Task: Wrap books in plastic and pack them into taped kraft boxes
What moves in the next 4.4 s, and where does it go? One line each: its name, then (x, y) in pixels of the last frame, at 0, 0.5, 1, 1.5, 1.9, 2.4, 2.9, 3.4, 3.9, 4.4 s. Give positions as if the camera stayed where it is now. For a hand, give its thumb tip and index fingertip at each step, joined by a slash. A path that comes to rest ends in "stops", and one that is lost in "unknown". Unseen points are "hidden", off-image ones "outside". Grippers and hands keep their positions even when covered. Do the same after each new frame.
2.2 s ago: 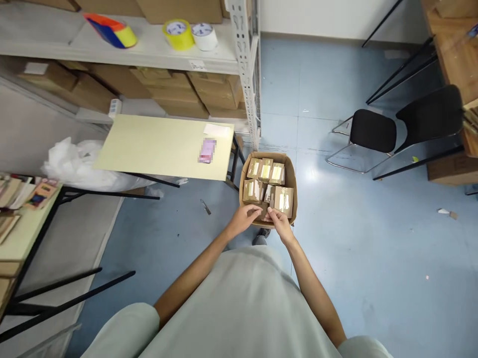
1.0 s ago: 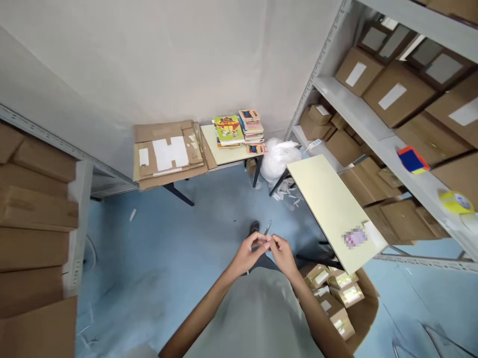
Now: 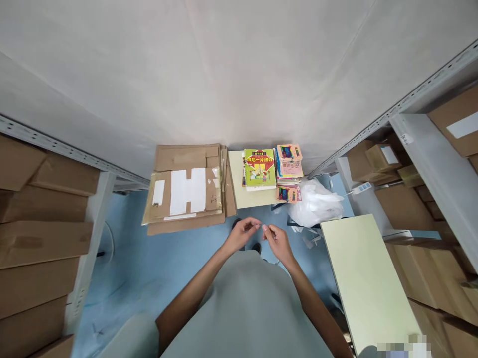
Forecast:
green picture book: (260, 168) (260, 168) (258, 170) (232, 182) (226, 186) (218, 188) (218, 188) (216, 186) (257, 174) (359, 223)
left hand: (262, 226)/(260, 228) (254, 180)/(246, 180) (250, 182)/(244, 180) (216, 197)/(217, 198) (206, 198)/(208, 197) (205, 200)/(206, 201) (204, 200)/(204, 202) (207, 197)/(203, 201) (243, 179)/(235, 180) (346, 221)/(330, 213)
right hand: (263, 227)/(265, 240) (263, 192)/(263, 208) (264, 192)/(266, 203) (244, 197)/(248, 200) (237, 203)/(239, 204) (235, 204)/(234, 205) (233, 203)/(233, 203) (232, 201)/(231, 203) (267, 198)/(266, 202) (360, 256)/(347, 254)

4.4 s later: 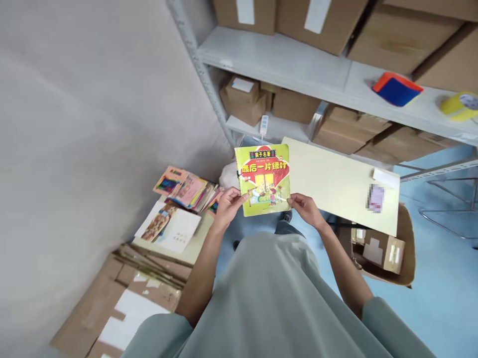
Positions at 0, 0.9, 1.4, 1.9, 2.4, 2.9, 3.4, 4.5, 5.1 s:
green picture book: (264, 179) (359, 150) (348, 151) (352, 148) (336, 160) (337, 150) (339, 142) (330, 148) (336, 147)
left hand: (250, 196)/(240, 199) (351, 165)/(342, 168) (326, 150)/(316, 149) (337, 151)/(327, 154) (325, 172)/(325, 174) (321, 149)/(306, 143) (324, 146)/(312, 146) (312, 147)/(304, 146) (321, 146)/(309, 153)
right hand: (288, 200)/(286, 203) (342, 157)/(341, 157) (365, 153)/(351, 159) (370, 151)/(354, 156) (334, 159)/(328, 165) (357, 149)/(342, 152) (358, 145)/(343, 148) (348, 146)/(342, 146) (356, 148)/(350, 164)

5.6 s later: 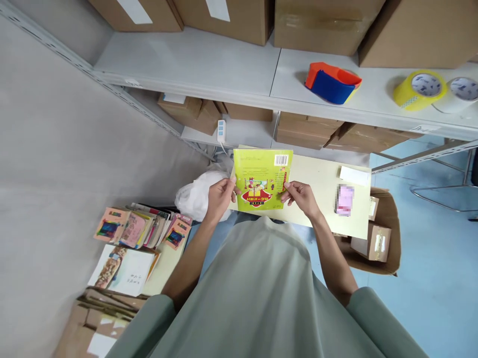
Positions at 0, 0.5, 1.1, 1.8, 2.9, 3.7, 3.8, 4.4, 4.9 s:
green picture book: (262, 179) (262, 196) (257, 172) (252, 169) stops
translucent white plastic sheet: hidden hidden hidden hidden (161, 186) (182, 187) (186, 187) (241, 177) (282, 186)
left hand: (237, 175)/(237, 187) (246, 199)/(243, 189) (224, 178)/(228, 166) (194, 195)/(195, 196) (147, 183)/(154, 184) (149, 182)/(152, 182) (154, 177)/(157, 180) (205, 161)/(201, 160) (238, 165)/(235, 165)
right hand: (287, 181)/(285, 193) (278, 194)/(278, 191) (263, 175)/(269, 173) (223, 189)/(232, 189) (166, 178)/(189, 183) (220, 171)/(228, 170) (226, 175)/(233, 172) (289, 192)/(289, 197) (321, 200)/(320, 203)

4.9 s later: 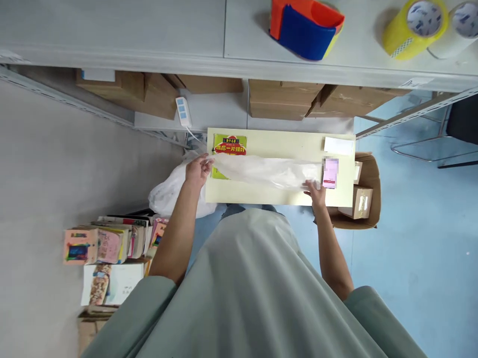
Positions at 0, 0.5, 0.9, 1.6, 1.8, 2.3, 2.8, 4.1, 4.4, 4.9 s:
green picture book: (229, 156) (229, 156) (229, 156) (229, 156) (229, 156) (229, 156) (229, 156) (206, 150) (215, 147) (287, 172)
right hand: (306, 179)/(306, 182) (308, 182)/(308, 189) (305, 182)/(307, 190) (266, 167)/(271, 157) (284, 171)/(291, 160) (290, 173)/(297, 160) (239, 169)/(244, 157) (235, 170)/(241, 158) (245, 161)/(244, 158) (297, 180)/(299, 186)

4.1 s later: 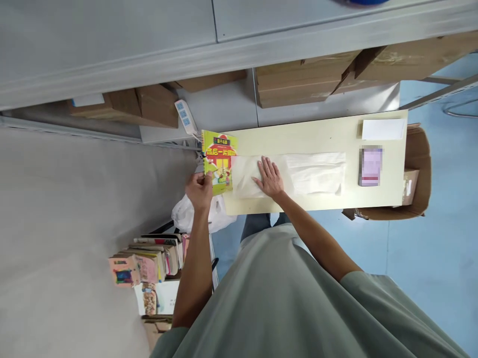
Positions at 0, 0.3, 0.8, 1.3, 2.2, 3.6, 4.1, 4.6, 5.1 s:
green picture book: (220, 162) (230, 162) (316, 172) (306, 172) (305, 172) (304, 172) (300, 177) (271, 177) (265, 177)
translucent white plastic sheet: (288, 175) (288, 175) (288, 175) (288, 175) (280, 175) (274, 173) (264, 175) (256, 177) (255, 178)
left hand: (210, 173)/(208, 176) (224, 176)/(220, 180) (305, 182)/(296, 183) (296, 184)/(289, 182) (290, 185)/(290, 180) (319, 185)/(319, 176) (307, 193)/(306, 187) (269, 197)/(267, 198) (260, 192)/(257, 199)
right hand: (254, 177)/(258, 161) (266, 169)/(262, 162) (330, 181)/(332, 186) (323, 180)/(323, 182) (318, 181)/(314, 179) (323, 153)/(325, 158) (314, 163)/(310, 161) (267, 160)/(267, 149) (252, 163)/(249, 153)

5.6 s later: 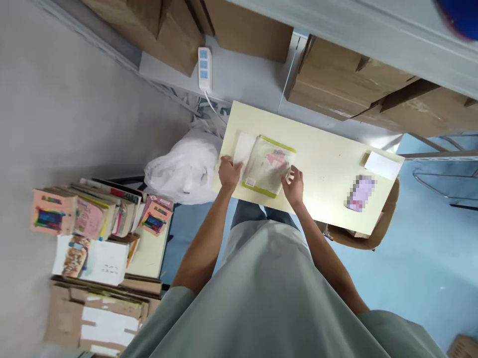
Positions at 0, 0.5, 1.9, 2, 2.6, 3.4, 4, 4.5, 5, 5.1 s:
green picture book: (268, 166) (271, 168) (250, 141) stops
translucent white plastic sheet: (264, 164) (271, 167) (249, 138) stops
flattened kraft box with white labels: (108, 326) (108, 326) (108, 326) (108, 326) (108, 326) (108, 326) (115, 327) outside outside outside
left hand: (240, 164)/(232, 159) (258, 172)/(259, 173) (238, 140)/(231, 129) (238, 142)/(234, 130) (225, 219)/(227, 212) (157, 308)/(158, 294) (141, 325)/(123, 320) outside outside outside
right hand: (283, 175)/(289, 164) (283, 174)/(288, 169) (265, 146)/(266, 137) (264, 148)/(265, 138) (253, 194)/(249, 192) (208, 276)/(213, 262) (195, 324)/(205, 302) (187, 339)/(196, 316) outside/(169, 332) outside/(163, 335)

